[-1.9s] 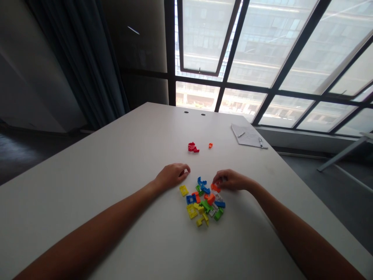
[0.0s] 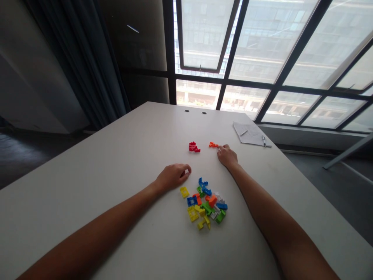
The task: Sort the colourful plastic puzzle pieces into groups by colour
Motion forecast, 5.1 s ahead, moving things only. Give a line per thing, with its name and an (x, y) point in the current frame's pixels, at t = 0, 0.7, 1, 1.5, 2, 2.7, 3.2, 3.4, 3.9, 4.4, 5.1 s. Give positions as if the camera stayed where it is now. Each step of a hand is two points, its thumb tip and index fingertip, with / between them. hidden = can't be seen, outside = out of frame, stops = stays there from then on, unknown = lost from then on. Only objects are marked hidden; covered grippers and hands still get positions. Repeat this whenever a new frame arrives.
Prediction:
orange plastic puzzle piece: (212, 200) (212, 200) (212, 200) (212, 200) (217, 163) (213, 148) stops
orange plastic puzzle piece: (198, 198) (198, 198) (198, 198) (198, 198) (198, 198) (198, 198) (198, 198) (198, 198) (198, 198) (199, 193) (224, 160)
right hand: (220, 151)/(218, 148) (217, 171)/(212, 170) (216, 193)/(211, 190) (218, 206)/(211, 199) (219, 164)/(217, 163) (215, 151)/(213, 148) (218, 153)/(217, 153) (217, 159)/(216, 159) (204, 191)/(199, 190) (201, 192)/(198, 192) (226, 157)/(225, 155)

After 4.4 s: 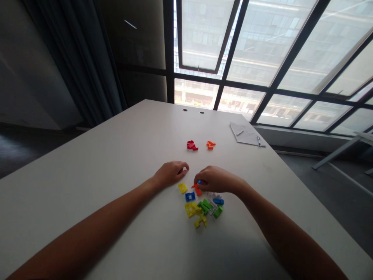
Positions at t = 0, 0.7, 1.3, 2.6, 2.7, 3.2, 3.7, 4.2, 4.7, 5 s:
orange plastic puzzle piece: (197, 189) (221, 158) (219, 150) (218, 148) (219, 148) (220, 146) (214, 147) (213, 146) (213, 146) hidden
right hand: (199, 188)/(196, 188) (223, 156)/(222, 154) (213, 161)/(217, 150) (215, 155)/(216, 151) (217, 152)/(219, 150) (221, 148)/(223, 149) (218, 151)/(217, 148) (218, 156)/(218, 148) (211, 175)/(207, 176) (205, 189)/(203, 186)

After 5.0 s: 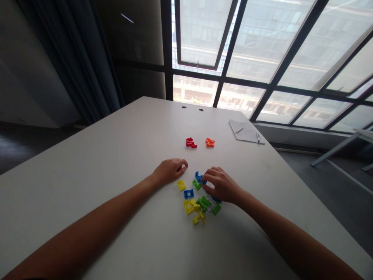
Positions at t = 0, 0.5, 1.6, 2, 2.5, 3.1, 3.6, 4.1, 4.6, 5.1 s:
blue plastic puzzle piece: (203, 181) (207, 173) (229, 146) (226, 141) stops
blue plastic puzzle piece: (199, 177) (199, 173) (200, 173) (200, 173) (200, 173) (200, 172) (217, 162) (227, 159) (225, 161) (227, 157)
right hand: (204, 186)/(202, 183) (210, 175)/(208, 172) (229, 148)/(228, 144) (226, 142)/(226, 139) (223, 152)/(220, 150) (204, 177)/(200, 172) (221, 160)/(217, 163) (231, 159)/(226, 157) stops

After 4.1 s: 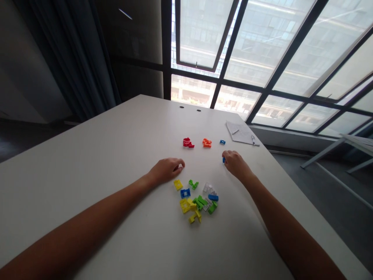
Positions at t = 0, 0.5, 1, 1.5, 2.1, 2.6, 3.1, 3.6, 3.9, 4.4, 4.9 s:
blue plastic puzzle piece: (224, 159) (222, 162) (224, 157) (222, 144) stops
blue plastic puzzle piece: (213, 197) (213, 197) (213, 197) (213, 197) (213, 197) (213, 197) (213, 197) (215, 197) (222, 161) (223, 150) (224, 146)
right hand: (227, 160)/(222, 158) (227, 161)/(221, 157) (226, 159)/(223, 155) (224, 146)/(225, 146) (224, 148)/(223, 144) (223, 150)/(222, 146) (216, 186)/(215, 186) (220, 198)/(217, 198) (225, 163)/(223, 162) (227, 155)/(225, 150) (227, 152)/(227, 144)

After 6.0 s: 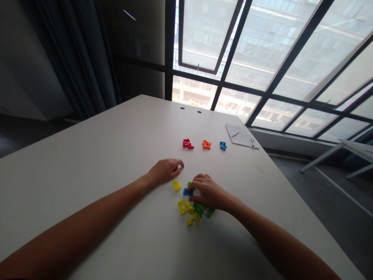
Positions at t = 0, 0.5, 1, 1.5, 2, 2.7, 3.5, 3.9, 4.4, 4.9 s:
blue plastic puzzle piece: (188, 192) (215, 165) (218, 169) (223, 161) (227, 149) stops
right hand: (190, 200)/(188, 193) (218, 167)/(213, 166) (222, 164)/(218, 163) (226, 164)/(223, 161) (228, 151)/(228, 148) (227, 153)/(225, 150) (209, 180)/(207, 181) (203, 188)/(199, 183) (201, 188)/(196, 189) (199, 188)/(196, 189)

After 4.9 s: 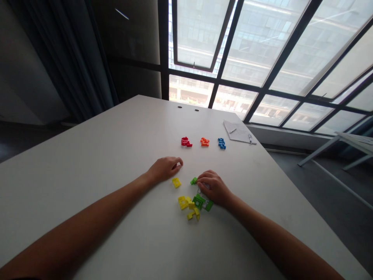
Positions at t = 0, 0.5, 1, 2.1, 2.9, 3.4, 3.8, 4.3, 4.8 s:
green plastic puzzle piece: (194, 181) (188, 179) (188, 179) (212, 163) (214, 167) (194, 159) (186, 151) stops
right hand: (198, 184)/(195, 185) (200, 181)/(193, 176) (202, 182)/(190, 174) (212, 167)/(214, 164) (213, 170)/(212, 168) (197, 163)/(193, 157) (189, 155)/(185, 148) (202, 169)/(199, 168) (203, 213)/(195, 206)

